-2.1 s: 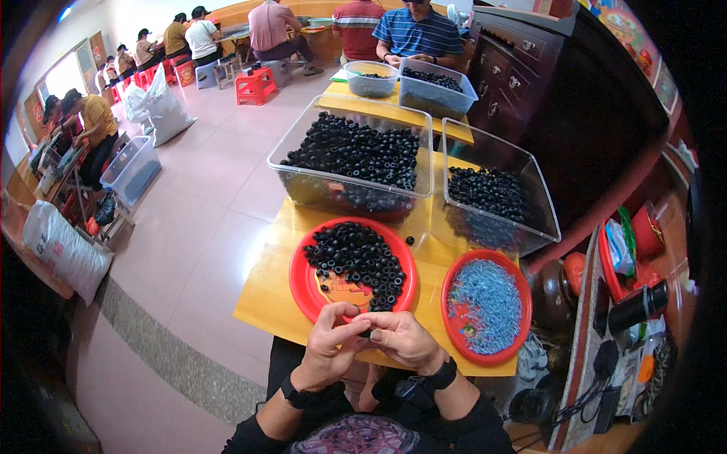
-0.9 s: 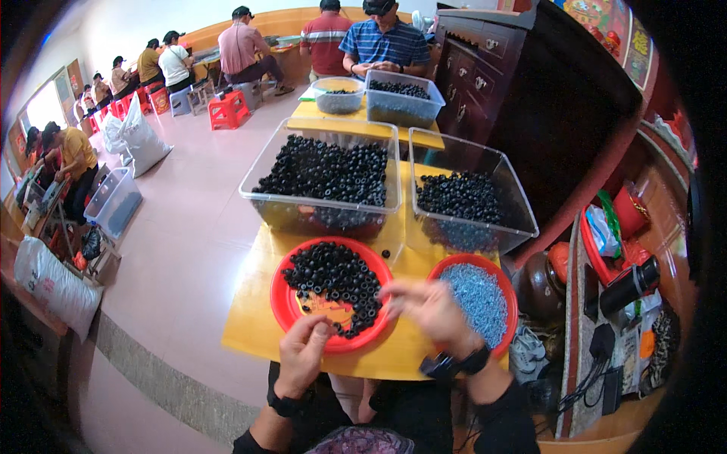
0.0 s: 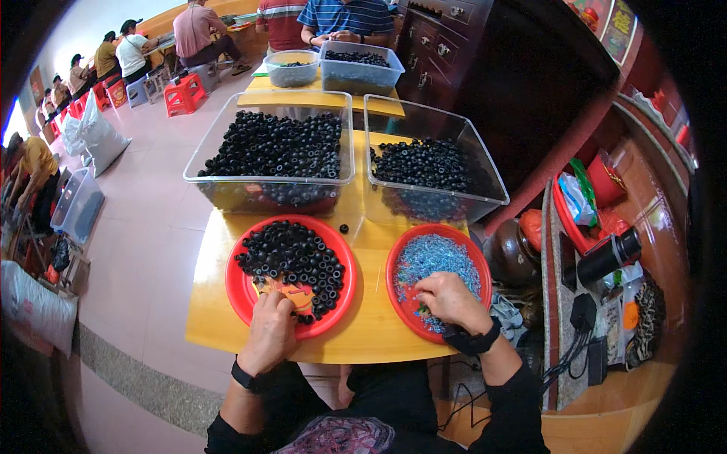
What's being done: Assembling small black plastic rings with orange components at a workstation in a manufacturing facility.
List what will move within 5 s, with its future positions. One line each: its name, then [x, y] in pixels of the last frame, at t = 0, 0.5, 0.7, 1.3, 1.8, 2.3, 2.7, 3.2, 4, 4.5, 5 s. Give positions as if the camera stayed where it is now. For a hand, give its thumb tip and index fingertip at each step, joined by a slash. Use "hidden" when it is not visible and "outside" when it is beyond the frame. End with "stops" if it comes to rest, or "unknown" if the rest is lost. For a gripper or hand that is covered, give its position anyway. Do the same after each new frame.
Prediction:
black plastic ring: hidden [284, 312] [281, 312] [281, 297] [281, 282] [283, 283] [287, 287] [288, 302] [290, 314] [258, 310] [260, 309]
small bluish metal pin: hidden hidden hidden [389, 304] [289, 279] [289, 281] [296, 283] hidden hidden hidden hidden
left hand: [293, 320]/[294, 313] [284, 318]/[280, 308] [282, 318]/[281, 309] [320, 325]/[321, 317] [275, 289]/[281, 282] [281, 281]/[286, 282] [278, 281]/[287, 281] [283, 307]/[283, 291] [287, 322]/[285, 308] [250, 318]/[252, 299] [248, 312]/[253, 300]
right hand: [421, 296]/[419, 291] [408, 295]/[410, 292] [419, 288]/[421, 287] [394, 304]/[395, 307] [290, 280]/[295, 293] [289, 284]/[292, 282] [301, 282]/[301, 279] [303, 296]/[299, 289] [304, 316]/[301, 309] [306, 303]/[309, 296] [289, 317]/[293, 313]

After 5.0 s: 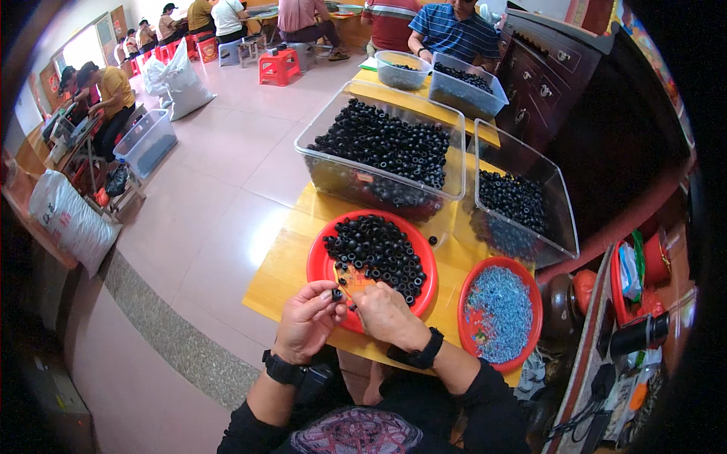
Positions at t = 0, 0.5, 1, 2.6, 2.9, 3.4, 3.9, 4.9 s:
black plastic ring: [337, 294] [367, 306] [370, 308] [374, 318] [372, 315] [378, 319] hidden hidden
left hand: [325, 294]/[333, 284] [358, 307]/[363, 296] [360, 310]/[366, 297] [373, 326]/[376, 313] [371, 322]/[373, 311] [372, 325]/[381, 309] [381, 317]/[390, 306] [337, 270]/[345, 242]
right hand: [357, 308]/[362, 306] [389, 302]/[381, 297] [387, 308]/[383, 302] [384, 316]/[379, 315] [383, 313]/[376, 311] [381, 322]/[362, 311] [376, 324]/[362, 328] [542, 227]/[532, 220]

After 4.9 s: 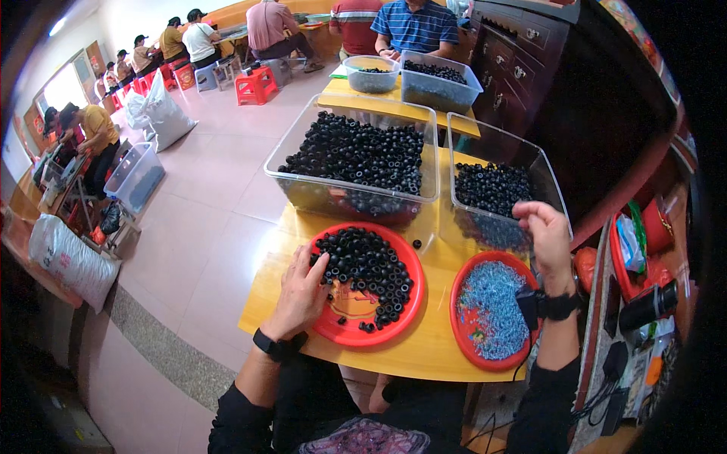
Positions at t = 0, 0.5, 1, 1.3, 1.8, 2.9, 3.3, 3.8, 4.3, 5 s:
left hand: [324, 286]/[328, 257] [333, 316]/[334, 289] [315, 314]/[314, 298] [337, 320]/[344, 306] [349, 326]/[348, 312] [350, 321]/[346, 307] [354, 319]/[352, 308] [354, 315]/[352, 304] [343, 310]/[342, 299] [355, 315]/[354, 302]
right hand: [530, 215]/[518, 210] [409, 315]/[405, 306] [379, 300]/[377, 299] [380, 298]/[377, 294] [365, 297]/[365, 292] [364, 301]/[360, 296] [358, 304]/[357, 298] [359, 300]/[357, 292] [365, 304]/[362, 294] [362, 310]/[359, 303]

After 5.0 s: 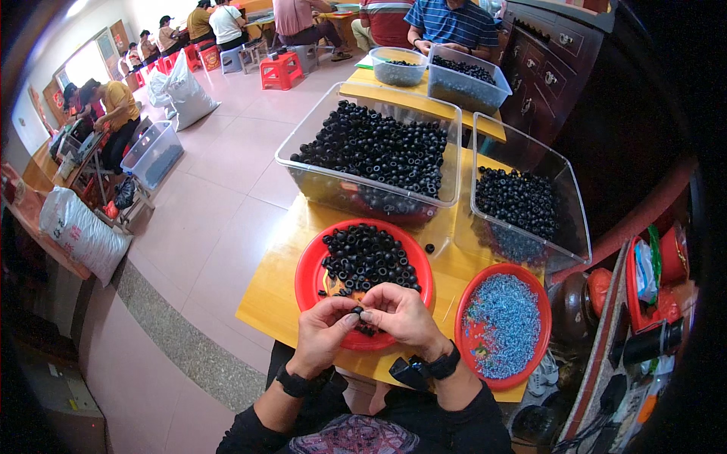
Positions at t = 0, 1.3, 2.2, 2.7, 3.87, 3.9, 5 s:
black plastic ring: [357, 310] [360, 314] [354, 318] [358, 323] [360, 339] [361, 339] hidden
left hand: [356, 318]/[356, 304] [351, 319]/[357, 303] [345, 322]/[351, 308] [355, 329]/[357, 313] [357, 344]/[361, 332] [356, 343]/[362, 332] [300, 309]/[305, 301]
right hand: [364, 314]/[362, 305] [368, 305]/[364, 302] [372, 316]/[370, 310] [371, 325]/[372, 322] [367, 337]/[355, 326] [367, 337]/[353, 324] [506, 234]/[503, 214]

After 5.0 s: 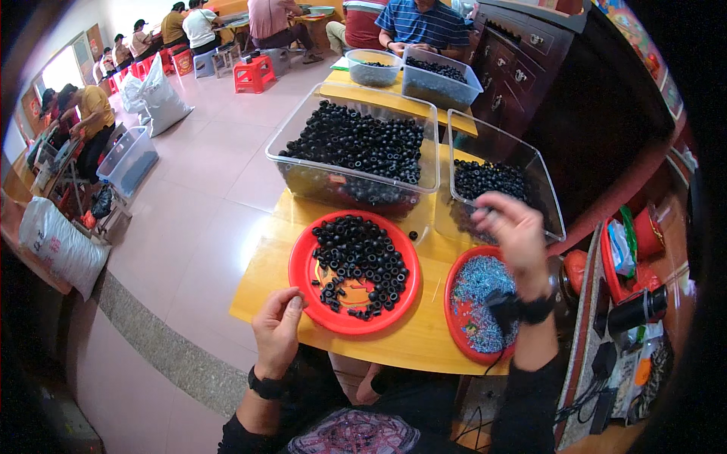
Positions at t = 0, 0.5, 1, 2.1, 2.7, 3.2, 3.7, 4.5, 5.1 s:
black plastic ring: hidden hidden hidden hidden [340, 295] [342, 294] [350, 301] [321, 290] [344, 287]
left hand: [297, 300]/[300, 292] [325, 307]/[329, 302] [324, 291]/[328, 278] [324, 290]/[327, 281] [336, 299]/[340, 287] [332, 295]/[339, 287] [344, 302]/[349, 293] [312, 292]/[319, 280] [334, 287]/[344, 277]
right hand: [485, 215]/[481, 198] [460, 277]/[462, 255] [370, 305]/[366, 303] [351, 302]/[350, 301] [360, 283]/[359, 284] [355, 301]/[355, 297] [353, 305]/[357, 294] [350, 311]/[351, 307] [355, 289]/[353, 284]

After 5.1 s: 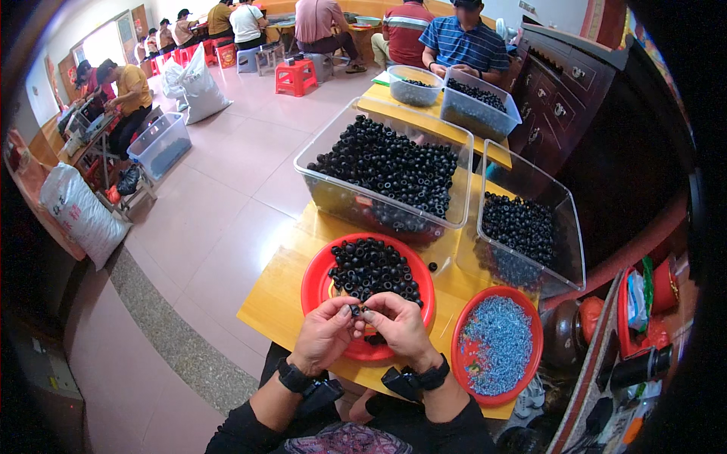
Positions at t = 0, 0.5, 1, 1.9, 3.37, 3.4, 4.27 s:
black plastic ring: [354, 310] [359, 310] [364, 312] [366, 324] [368, 329] [368, 329] hidden
left hand: [344, 308]/[356, 300] [350, 314]/[357, 301] [356, 317]/[362, 304] [362, 330]/[366, 317] [357, 332]/[370, 320] [358, 333]/[371, 322] [379, 329]/[380, 314]
right hand: [365, 314]/[364, 308] [375, 311]/[369, 305] [378, 315]/[376, 310] [375, 323]/[373, 322] [370, 330]/[353, 316] [370, 331]/[353, 318] [375, 338]/[360, 337]

